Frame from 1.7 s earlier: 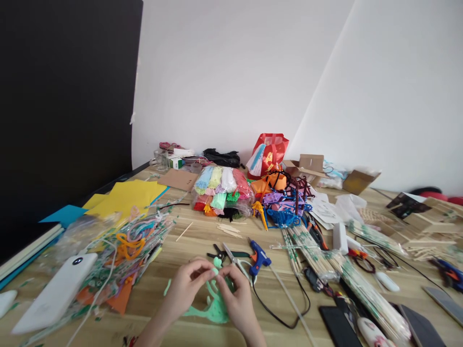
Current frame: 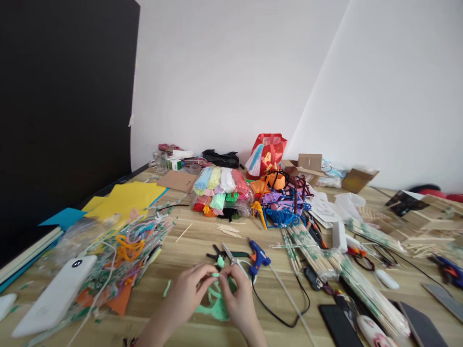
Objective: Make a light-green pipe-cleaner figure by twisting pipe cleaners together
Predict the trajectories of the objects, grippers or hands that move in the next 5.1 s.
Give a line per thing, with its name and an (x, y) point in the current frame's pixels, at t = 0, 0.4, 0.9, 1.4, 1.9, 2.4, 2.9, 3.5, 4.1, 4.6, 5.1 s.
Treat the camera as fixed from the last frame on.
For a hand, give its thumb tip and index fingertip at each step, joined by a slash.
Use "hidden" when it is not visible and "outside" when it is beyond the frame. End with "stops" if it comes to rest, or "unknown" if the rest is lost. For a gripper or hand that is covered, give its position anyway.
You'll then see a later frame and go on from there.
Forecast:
left hand: (213, 278)/(218, 278) (212, 286)/(214, 277) (212, 281)/(213, 284) (207, 266)/(210, 270) (210, 275)/(213, 281) (206, 277)/(206, 284) (202, 277)/(200, 285) (205, 274)/(210, 269) (206, 272)/(211, 269) (206, 269)/(209, 272) (205, 268)/(208, 274)

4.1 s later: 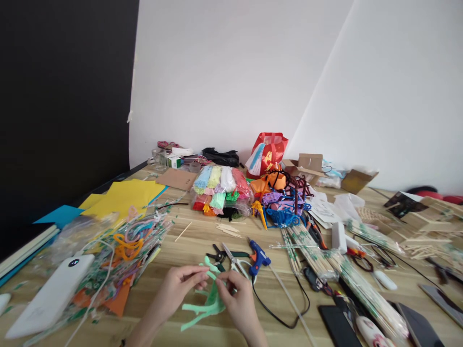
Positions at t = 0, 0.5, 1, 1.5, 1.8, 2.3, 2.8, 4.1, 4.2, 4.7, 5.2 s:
light-green pipe-cleaner figure: (213, 298) (212, 297) (213, 297) (213, 298) (212, 300) (210, 302) (210, 304) (213, 309) (213, 309) (212, 305) (211, 304)
left hand: (207, 273)/(211, 270) (206, 270)/(209, 273) (205, 268)/(209, 275) (207, 272)/(211, 273) (206, 271)/(209, 272) (210, 277)/(209, 280) (210, 283)/(212, 286) (205, 282)/(208, 290) (204, 283)/(207, 292) (210, 279)/(211, 280) (212, 275)/(213, 281)
right hand: (218, 280)/(215, 285) (217, 280)/(214, 285) (218, 281)/(215, 285) (218, 281)/(215, 285) (217, 281)/(214, 286) (215, 283)/(213, 288) (214, 284)/(212, 291) (214, 288)/(212, 294) (214, 289)/(212, 294) (216, 285)/(213, 290) (215, 285)/(212, 290)

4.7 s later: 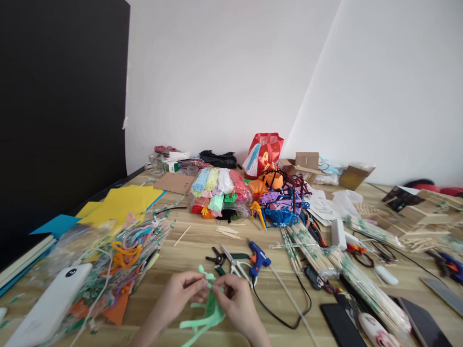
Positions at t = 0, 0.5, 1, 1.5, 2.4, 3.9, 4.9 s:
right hand: (215, 288)/(213, 293) (215, 289)/(212, 293) (215, 286)/(214, 293) (214, 285)/(210, 280) (213, 285)/(210, 291) (215, 286)/(213, 293) (216, 286)/(215, 293)

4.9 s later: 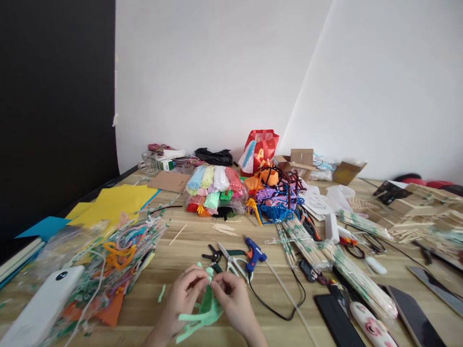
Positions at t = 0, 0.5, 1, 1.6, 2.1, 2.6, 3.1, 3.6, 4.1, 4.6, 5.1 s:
light-green pipe-cleaner figure: (208, 306) (209, 305) (210, 306) (210, 306) (208, 302) (209, 293) (210, 293) (213, 284) (215, 280) (213, 277) (231, 240)
left hand: (209, 280)/(210, 285) (208, 280)/(215, 277) (208, 290)/(216, 289) (206, 283)/(212, 285) (212, 281)/(214, 281) (212, 264)/(215, 262) (210, 268)/(212, 271) (201, 265)/(207, 267) (200, 280)/(206, 277) (211, 268)/(214, 258) (212, 254)/(213, 249)
right hand: (211, 283)/(211, 290) (212, 281)/(210, 289) (216, 285)/(214, 289) (214, 284)/(212, 289) (214, 282)/(212, 286) (218, 269)/(214, 275) (216, 270)/(214, 275) (220, 267)/(217, 266) (226, 264)/(223, 261) (220, 273)/(215, 269) (220, 256)/(215, 252)

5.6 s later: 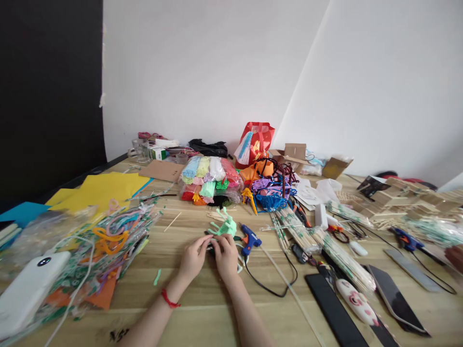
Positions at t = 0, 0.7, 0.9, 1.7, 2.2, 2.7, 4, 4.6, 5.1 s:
left hand: (209, 243)/(214, 238) (209, 248)/(213, 246) (209, 248)/(212, 247) (211, 248)/(212, 246) (210, 248)/(211, 246) (209, 245)/(211, 243) (209, 253)/(208, 256) (206, 243)/(205, 249) (205, 248)/(206, 249)
right hand: (216, 242)/(212, 239) (216, 243)/(215, 245) (215, 244)/(214, 246) (214, 246)/(213, 247) (216, 247)/(211, 247) (217, 247)/(212, 247) (214, 249)/(208, 250) stops

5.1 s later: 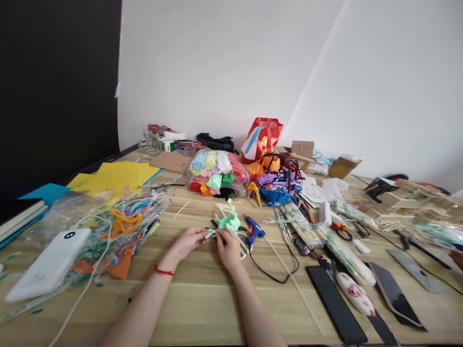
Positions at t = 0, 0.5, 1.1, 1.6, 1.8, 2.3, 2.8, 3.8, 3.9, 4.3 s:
light-green pipe-cleaner figure: (229, 222) (227, 221) (227, 221) (219, 222) (219, 221) (217, 222) (229, 222) (220, 225) stops
right hand: (219, 235)/(214, 232) (221, 234)/(216, 234) (215, 235)/(213, 233) (211, 238)/(210, 236) (220, 229)/(212, 239) (223, 229)/(223, 237) (223, 228)/(223, 233) (220, 232)/(221, 238) (220, 232)/(220, 238) (221, 231)/(217, 235)

